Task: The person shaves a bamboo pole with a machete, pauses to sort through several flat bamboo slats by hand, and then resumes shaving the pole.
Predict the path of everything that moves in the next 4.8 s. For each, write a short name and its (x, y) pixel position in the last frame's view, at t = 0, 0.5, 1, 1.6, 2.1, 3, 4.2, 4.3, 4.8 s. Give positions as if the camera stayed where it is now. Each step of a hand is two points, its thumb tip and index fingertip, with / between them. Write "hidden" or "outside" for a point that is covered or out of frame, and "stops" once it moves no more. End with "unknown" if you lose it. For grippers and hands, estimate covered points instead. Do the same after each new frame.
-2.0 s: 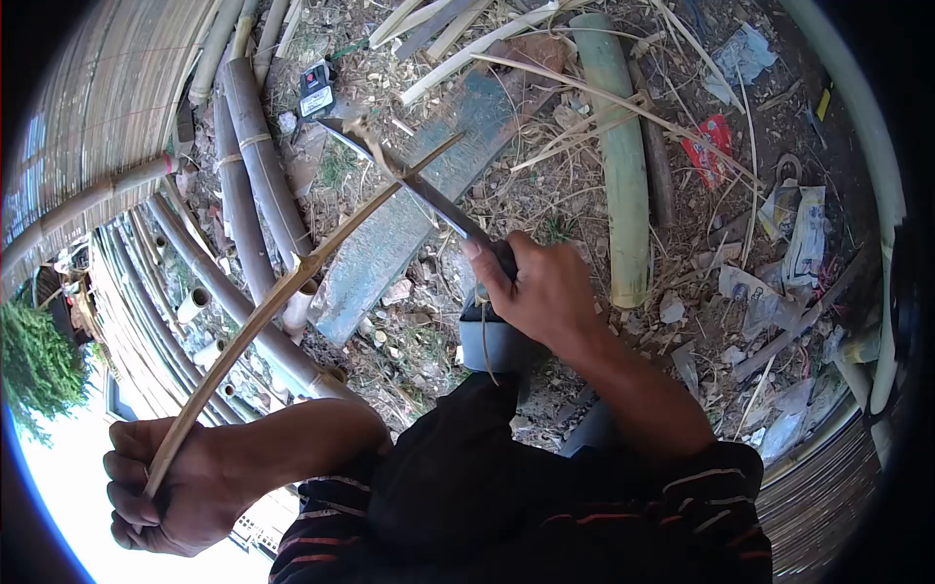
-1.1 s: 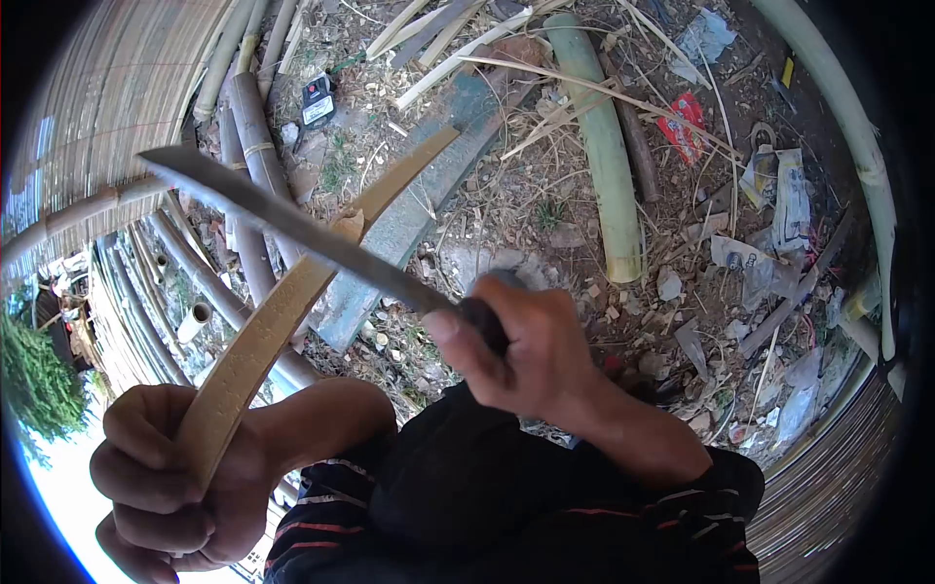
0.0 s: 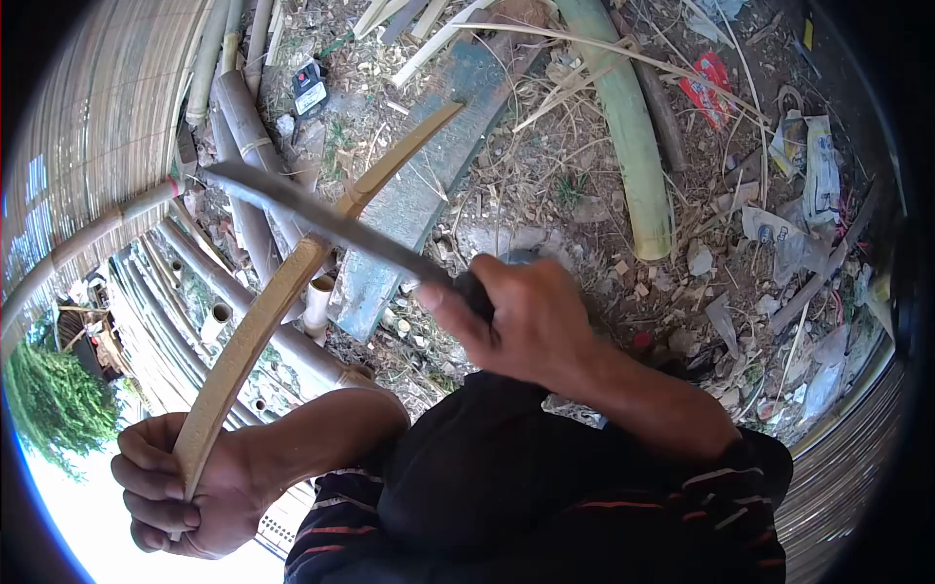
machete with black handle: (358, 237) (426, 169) (495, 151) (484, 157) (353, 237) (427, 176) (335, 324) (348, 277) (405, 190)
flat bamboo slat: (299, 267) (291, 239) (293, 238) (292, 237) (325, 302) (318, 252) (300, 330) (300, 310) (296, 253)
left hand: (138, 524)/(173, 541) (111, 474)/(138, 491) (111, 494)/(143, 511) (101, 500)/(133, 523) outside (156, 557)/(205, 551) outside/(203, 557) outside/(190, 533) (180, 565)/(156, 487)
right hand: (427, 309)/(493, 308) (472, 226)/(522, 234) (539, 201)/(572, 220) (538, 214)/(572, 229) (437, 329)/(506, 333) (485, 242)/(528, 259) (433, 382)/(496, 361) (432, 356)/(495, 358) (460, 260)/(508, 275)

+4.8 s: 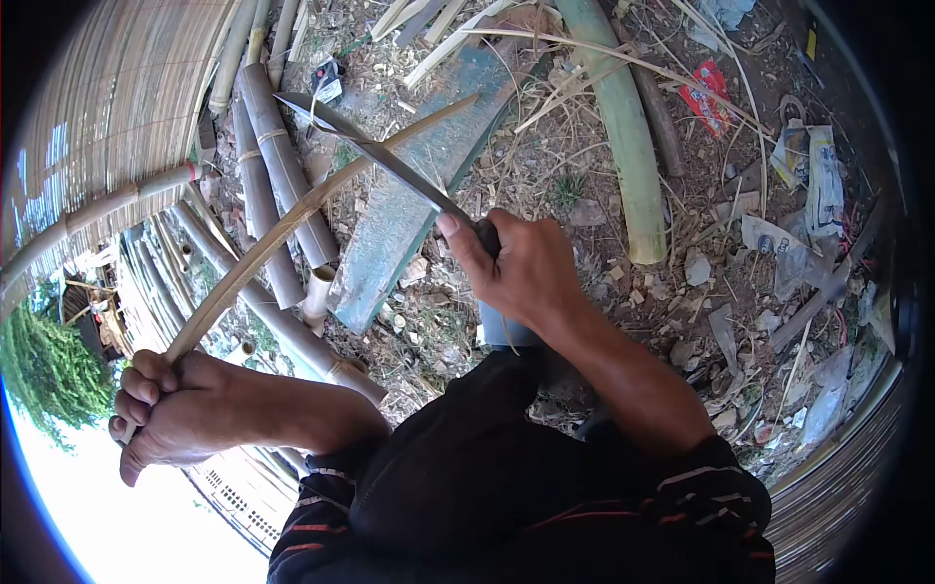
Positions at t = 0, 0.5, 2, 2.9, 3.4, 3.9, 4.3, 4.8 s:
machete with black handle: (397, 169) (518, 140) (515, 129) (544, 166) (541, 166) (450, 163) (377, 189) (457, 166)
flat bamboo slat: (292, 219) (304, 200) (280, 203) (410, 176) (217, 317) (257, 270) (308, 275) (321, 238)
left hand: (133, 499)/(127, 418) (128, 486)/(115, 406) (120, 383)/(126, 345) (413, 191)/(394, 177) (62, 372)/(139, 374) (82, 515)/(32, 402) outside/(155, 504) (130, 553)/(134, 468)
right hand: (443, 236)/(492, 258) (545, 184)/(572, 221) (541, 161)/(565, 210) (554, 227)/(586, 246) (542, 236)/(573, 248) (486, 265)/(539, 250) (448, 264)/(474, 265) (510, 225)/(524, 222)

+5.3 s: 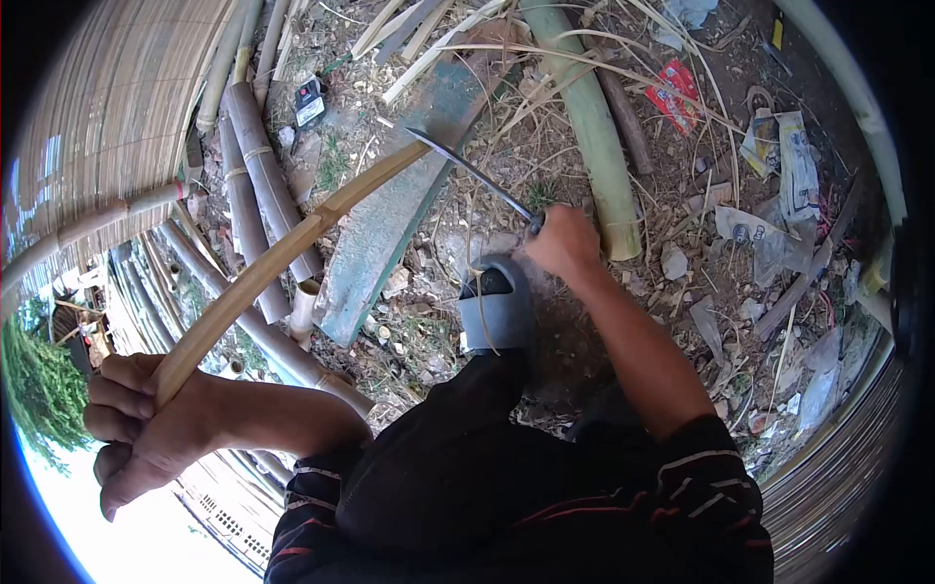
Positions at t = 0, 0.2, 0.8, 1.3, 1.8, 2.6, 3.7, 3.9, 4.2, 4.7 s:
machete with black handle: (479, 177) (397, 211) (382, 217) (423, 182) (421, 199) (332, 323) (364, 224) (419, 185) (436, 177) (520, 184)
flat bamboo slat: (297, 242) (313, 268) (336, 270) (334, 258) (330, 258) (321, 276) (320, 239) (324, 235) (327, 234) (462, 337)
left hand: (115, 526)/(131, 452) (182, 582)/(189, 502) outside/(248, 559) outside/(222, 538) outside/(198, 519) (190, 545)/(218, 563) (127, 485)/(148, 490) (128, 486)/(151, 489) (129, 490)/(150, 491) (56, 413)/(84, 441)
right hand: (532, 231)/(547, 228) (473, 281)/(493, 275) (459, 282)/(481, 263) (481, 238)/(497, 229) (497, 252)/(512, 241) (444, 328)/(456, 310) (450, 274)/(469, 266) (483, 241)/(496, 237) (502, 243)/(511, 234) (600, 340)/(610, 273)

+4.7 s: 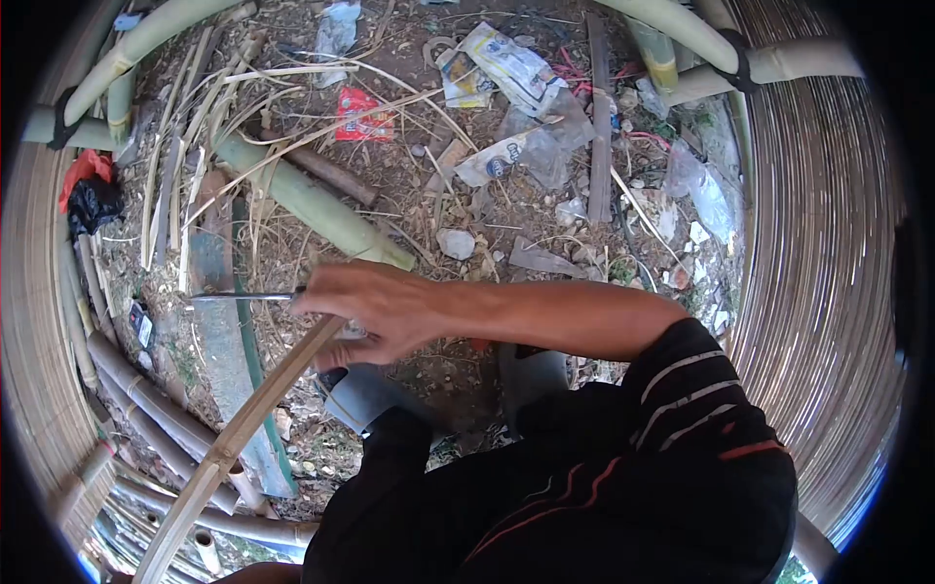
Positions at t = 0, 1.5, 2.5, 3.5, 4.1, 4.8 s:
machete with black handle: (270, 296) (281, 313) (281, 313) (281, 313) (281, 313) (272, 311)
flat bamboo slat: (234, 438) (490, 270) (544, 190) (598, 130) (602, 120) (602, 120)
right hand: (344, 375)/(316, 323) (595, 241)/(597, 207) (554, 253)/(545, 242) (619, 167)/(618, 161) (584, 164)/(585, 152) (322, 318)/(306, 296)

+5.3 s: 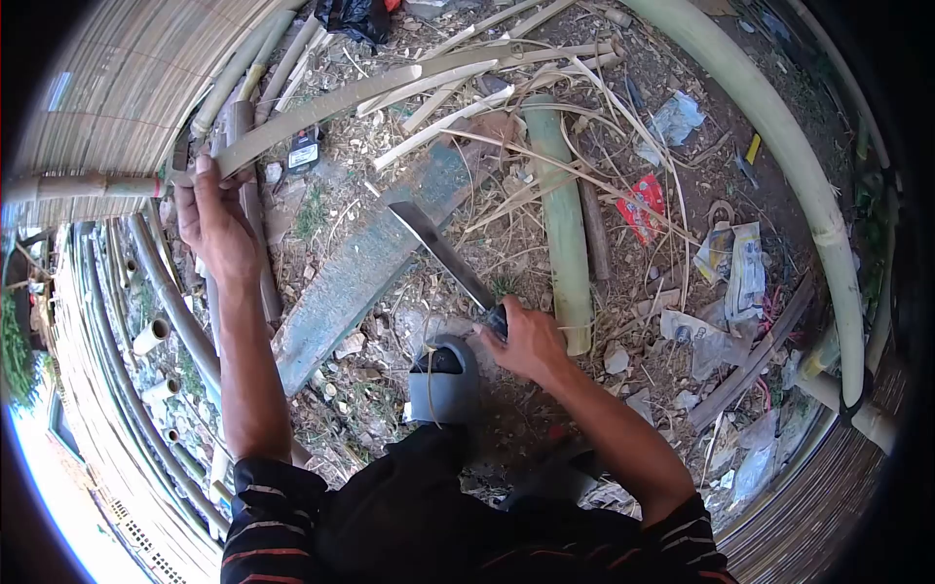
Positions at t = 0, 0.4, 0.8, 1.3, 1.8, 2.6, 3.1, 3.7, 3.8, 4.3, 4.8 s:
machete with black handle: (456, 269) (501, 287) (502, 290) (499, 291) (497, 290) (498, 292) (496, 290) (497, 289) (497, 289) (496, 286) (520, 318)
flat bamboo slat: (299, 117) (206, 315) (242, 341) (216, 331) (216, 332) (236, 327) (232, 338) (193, 302) (198, 301) (199, 323) (223, 391)
right hand: (485, 331)/(512, 315) (522, 350)/(553, 334) (515, 348)/(546, 338) (509, 351)/(540, 346) (509, 352)/(539, 348) (508, 353)/(539, 350) (518, 355)/(540, 348) (540, 353)/(547, 335) (540, 352)/(547, 335) (539, 352)/(546, 333) (508, 353)/(535, 353)

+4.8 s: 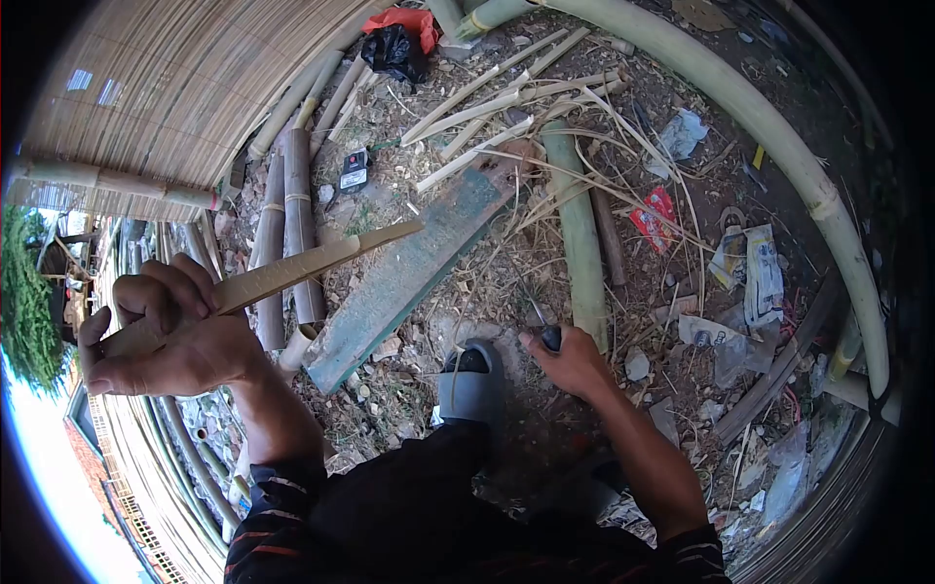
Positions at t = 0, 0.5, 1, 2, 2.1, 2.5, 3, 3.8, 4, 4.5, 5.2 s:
machete with black handle: (539, 314) (460, 242) (385, 254) (404, 256) (368, 285) (429, 243) (455, 248) (349, 317) (381, 275) (431, 246) (436, 245)
flat bamboo slat: (285, 272) (314, 260) (339, 281) (341, 271) (326, 274) (327, 261) (318, 260) (327, 325) (348, 293) (359, 272) (343, 283)
left hand: (101, 404)/(100, 298) (119, 400)/(130, 298) (176, 482)/(207, 393) (137, 429)/(168, 359) (134, 429)/(162, 361) (118, 389)/(152, 332) (114, 381)/(145, 328) (190, 500)/(237, 450) (175, 472)/(224, 431) (145, 425)/(198, 398) (149, 400)/(186, 398)
right hand: (525, 340)/(553, 346) (470, 320)/(501, 318) (411, 315)/(445, 342) (424, 305)/(456, 328) (411, 332)/(445, 341) (441, 292)/(470, 310) (470, 285)/(498, 313) (412, 345)/(453, 360) (417, 335)/(461, 352) (455, 287)/(484, 317) (465, 286)/(497, 323)

